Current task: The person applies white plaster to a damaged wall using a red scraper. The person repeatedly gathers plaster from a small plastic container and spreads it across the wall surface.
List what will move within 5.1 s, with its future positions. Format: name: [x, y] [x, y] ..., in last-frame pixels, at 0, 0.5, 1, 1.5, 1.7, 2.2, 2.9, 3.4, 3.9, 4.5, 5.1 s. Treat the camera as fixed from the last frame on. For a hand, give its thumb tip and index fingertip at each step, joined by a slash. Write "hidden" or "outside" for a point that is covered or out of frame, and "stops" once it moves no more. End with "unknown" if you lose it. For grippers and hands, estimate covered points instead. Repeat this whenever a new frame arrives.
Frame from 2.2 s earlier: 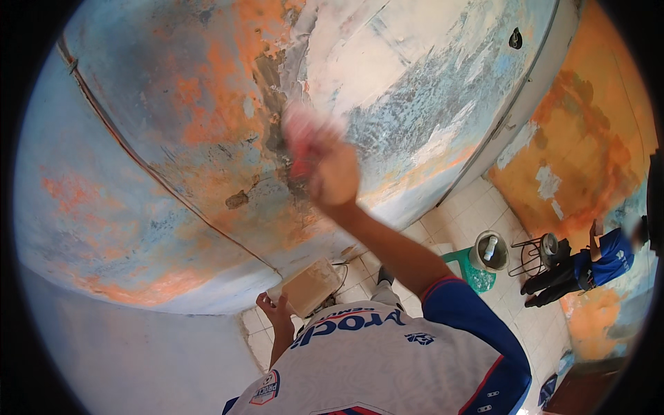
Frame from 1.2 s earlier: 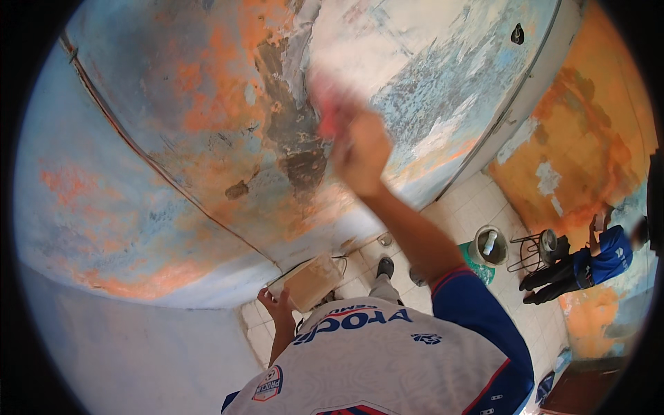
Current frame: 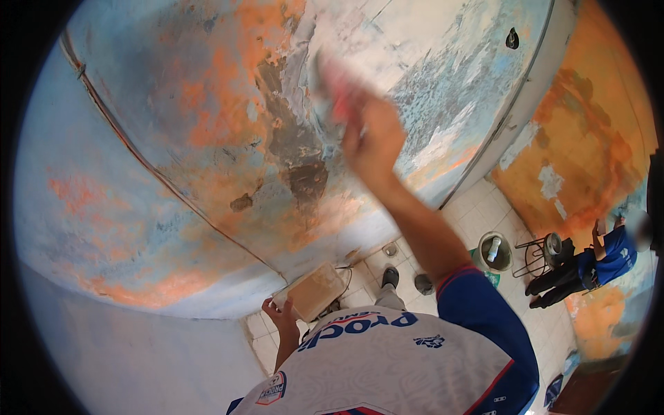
red plaster scraper: [342, 85] [474, 62] outside [414, 12] outside [355, 115] [408, 64] [372, 130] outside outside outside
beige plastic plaster container: [312, 292] [322, 286] [338, 272] [344, 282] [345, 285] [346, 283] [334, 285] [325, 284] [320, 285] stops
left hand: [289, 299]/[273, 299] [299, 290]/[283, 290] [312, 281]/[295, 281] [320, 294]/[302, 297] [322, 297]/[304, 301] [324, 293]/[305, 293] [314, 296]/[292, 294] [299, 293]/[282, 292] [298, 295]/[279, 293] [292, 297]/[275, 297] [291, 298]/[276, 297]
right hand: [351, 107]/[347, 102] [500, 76]/[493, 62] outside [422, 40]/[421, 27] outside [371, 127]/[359, 108] [422, 83]/[413, 70] [384, 145]/[380, 141] outside outside outside

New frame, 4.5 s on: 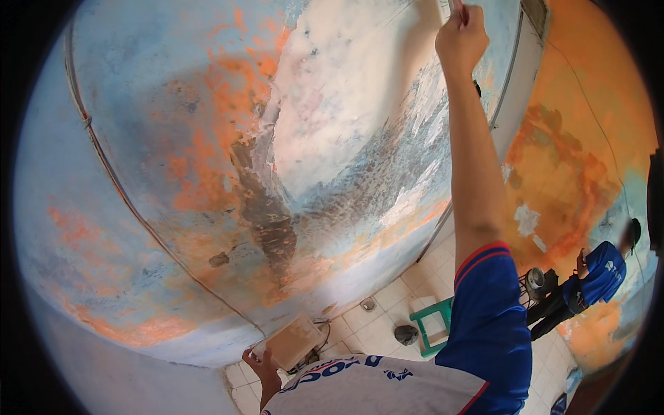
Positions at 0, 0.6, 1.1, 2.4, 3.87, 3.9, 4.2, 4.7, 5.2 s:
red plaster scraper: [458, 9] [437, 22] [283, 218] [263, 208] [388, 66] [363, 92] [317, 197] [291, 216] [443, 23]
right hand: [457, 8]/[458, 11] [439, 25]/[439, 31] [307, 226]/[297, 211] [279, 222]/[267, 203] [390, 85]/[391, 70] [369, 110]/[370, 92] [331, 212]/[320, 202] [299, 233]/[286, 217] [445, 36]/[445, 22]

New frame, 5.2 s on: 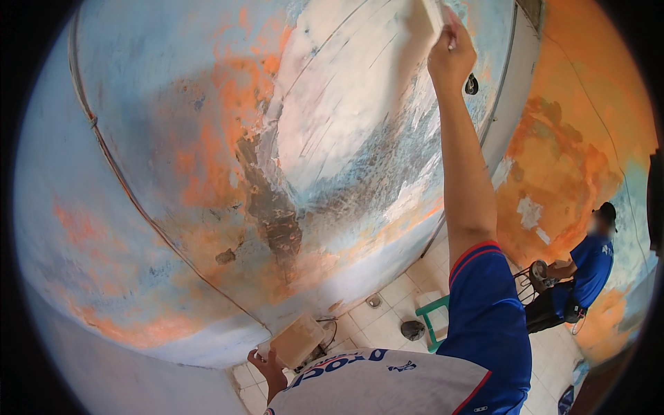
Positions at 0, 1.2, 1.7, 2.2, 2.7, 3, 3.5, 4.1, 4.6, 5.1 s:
red plaster scraper: [440, 18] [285, 261] [308, 205] [348, 128] [334, 178] [285, 219] [311, 174] [361, 255] [401, 300] [444, 272]
beige plastic plaster container: [296, 341] [296, 343] [297, 345] [297, 346] [297, 346] [299, 345] [299, 350] [310, 333] [381, 281] [411, 271]
left hand: [271, 349]/[256, 349] [274, 353]/[258, 351] [273, 354]/[258, 354] [274, 356]/[259, 356] [275, 357]/[261, 359] [277, 354]/[262, 356] [275, 360]/[261, 363] [283, 343]/[268, 345] [354, 298]/[327, 295] [398, 287]/[364, 278]
right hand: [442, 30]/[442, 16] [302, 272]/[286, 267] [313, 221]/[301, 212] [352, 151]/[344, 130] [343, 202]/[330, 182] [290, 244]/[279, 230] [325, 203]/[310, 177] [377, 262]/[369, 246] [419, 303]/[406, 302] [459, 270]/[452, 266]

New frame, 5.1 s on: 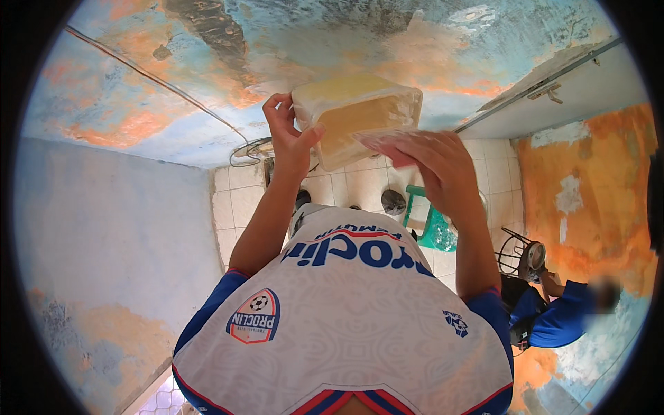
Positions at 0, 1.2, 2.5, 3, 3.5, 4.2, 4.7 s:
red plaster scraper: [389, 144] [355, 130] [465, 38] hidden hidden hidden outside
beige plastic plaster container: [356, 117] [369, 123] [323, 152] [283, 146] [269, 145] [264, 144] [256, 147]
left hand: [320, 127]/[288, 97] [328, 113]/[300, 89] [285, 149]/[272, 144] [253, 147]/[243, 142] [239, 140]/[233, 139] [235, 137]/[229, 132] [230, 140]/[223, 135]
right hand: [417, 158]/[403, 143] [372, 128]/[359, 120] [484, 44]/[483, 32] unknown

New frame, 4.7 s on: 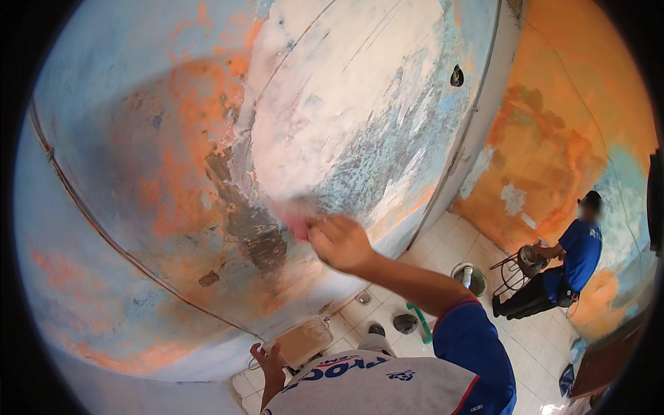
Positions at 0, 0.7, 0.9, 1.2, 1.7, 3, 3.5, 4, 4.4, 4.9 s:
red plaster scraper: [294, 216] [310, 154] [300, 202] [429, 13] [364, 160] [311, 230] [417, 11] [395, 59] [291, 228] outside
beige plastic plaster container: [302, 342] [298, 343] [300, 343] [294, 350] [292, 346] [276, 350] [273, 342] [283, 343] [278, 347] [277, 350]
left hand: [277, 346]/[260, 344] [275, 353]/[256, 350] [274, 351]/[259, 350] [274, 361]/[255, 357] [266, 357]/[253, 356] [248, 363]/[247, 357] [247, 358]/[242, 354] [257, 358]/[248, 355] [251, 363]/[244, 361] [263, 371]/[245, 366]
right hand: [317, 236]/[317, 238] [321, 173]/[305, 155] [329, 210]/[317, 195] [426, 23]/[421, 7] [373, 174]/[364, 159] [327, 239]/[315, 229] [420, 27]/[417, 13] [408, 97]/[399, 79] [306, 250]/[291, 241] outside

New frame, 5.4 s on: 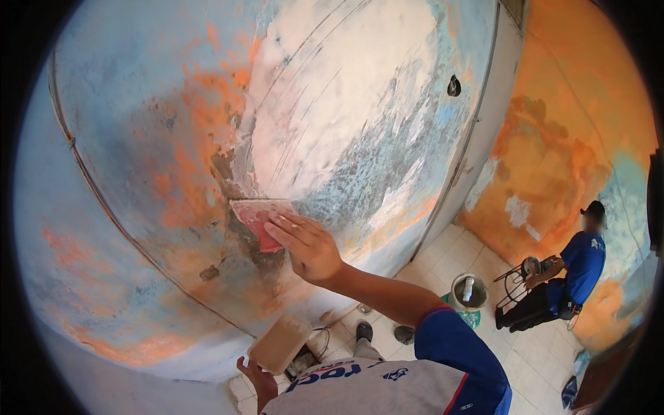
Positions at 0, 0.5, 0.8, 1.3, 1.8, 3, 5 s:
red plaster scraper: [264, 221] [375, 33] [259, 269] [414, 11] [373, 113] [265, 223] [453, 21]
left hand: [253, 357]/[244, 356] [250, 361]/[242, 360] [254, 359]/[247, 358] [252, 368]/[243, 365] [254, 363]/[248, 362] [252, 367]/[242, 365] [272, 364]/[252, 352]
right hand: [295, 230]/[275, 215] [385, 48]/[380, 31] [281, 282]/[263, 273] [414, 21]/[414, 7] [383, 139]/[376, 126] [277, 247]/[264, 231] [456, 31]/[455, 17]

